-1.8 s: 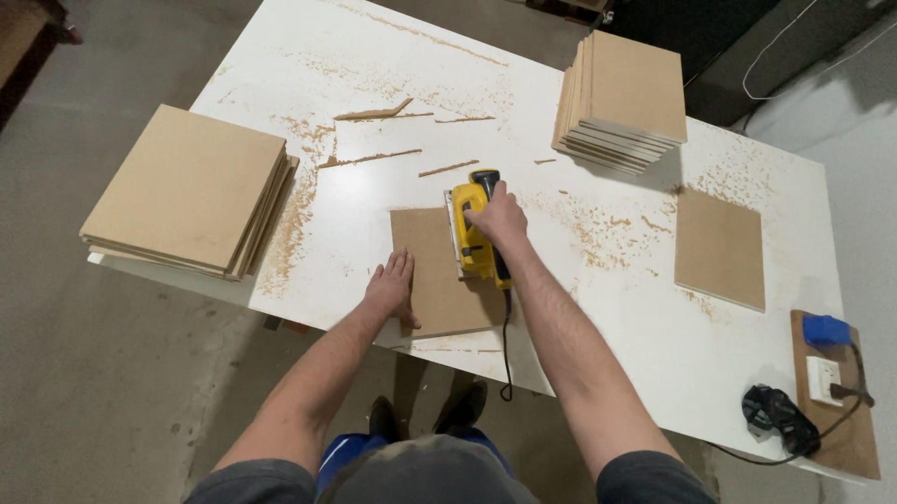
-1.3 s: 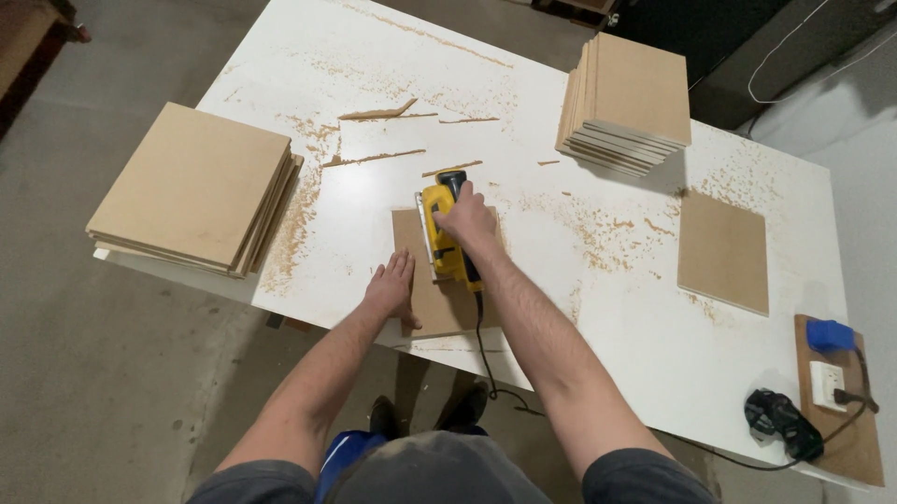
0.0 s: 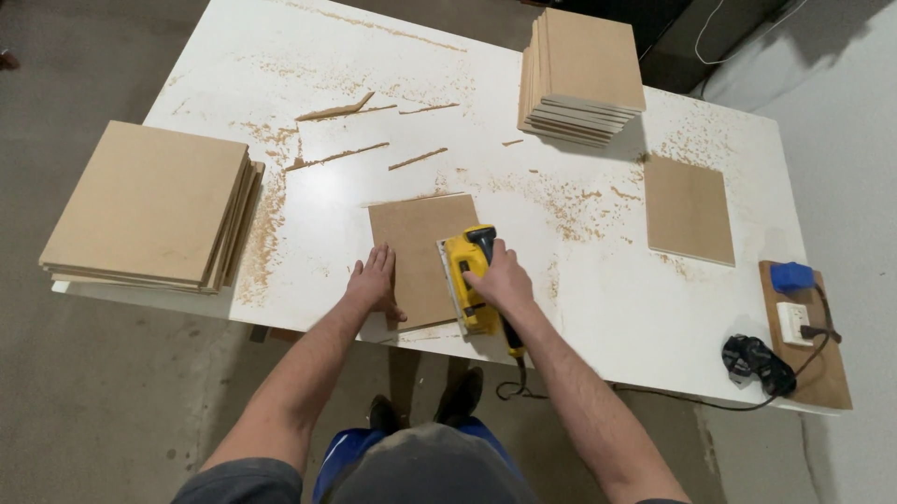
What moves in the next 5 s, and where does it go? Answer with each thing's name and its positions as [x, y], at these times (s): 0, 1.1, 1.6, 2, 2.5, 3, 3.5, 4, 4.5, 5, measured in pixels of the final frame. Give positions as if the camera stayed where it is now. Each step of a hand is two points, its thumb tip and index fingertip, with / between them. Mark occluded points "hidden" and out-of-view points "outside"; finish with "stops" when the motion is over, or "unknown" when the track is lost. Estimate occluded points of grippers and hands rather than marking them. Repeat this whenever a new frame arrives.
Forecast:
yellow and black electric sander: [474, 281] [425, 212] [424, 224] [418, 225] [419, 230] [421, 258] [420, 221] [469, 219] [487, 277] [469, 248]
right hand: [464, 272]/[494, 245] [413, 195]/[436, 171] [410, 209]/[434, 185] [405, 212]/[427, 187] [408, 214]/[431, 189] [409, 246]/[434, 217] [408, 204]/[435, 180] [458, 202]/[486, 184] [477, 266]/[507, 244] [458, 232]/[488, 210]

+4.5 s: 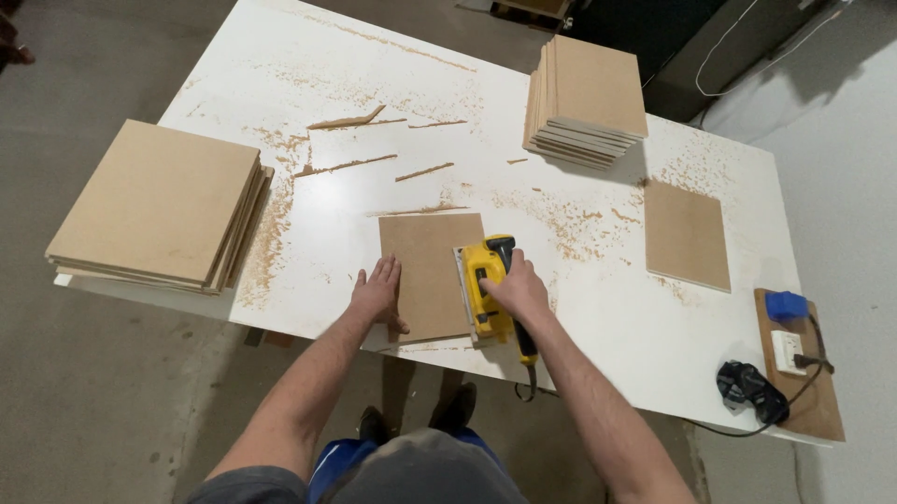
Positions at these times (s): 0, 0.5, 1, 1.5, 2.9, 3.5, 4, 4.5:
yellow and black electric sander: [489, 291] [472, 262] [435, 245] [431, 292] [447, 283] [432, 263] [406, 244] [407, 271]
left hand: [410, 332]/[399, 264] [409, 334]/[399, 265] [410, 332]/[397, 263] [407, 323]/[400, 263] [469, 260]/[431, 244] [446, 240]/[414, 231] [416, 216]/[384, 209] [421, 247]/[388, 240]
right hand: [480, 280]/[510, 260] [463, 245]/[492, 226] [425, 230]/[449, 209] [420, 279]/[454, 252] [468, 270]/[465, 259] [467, 285]/[463, 269] stops

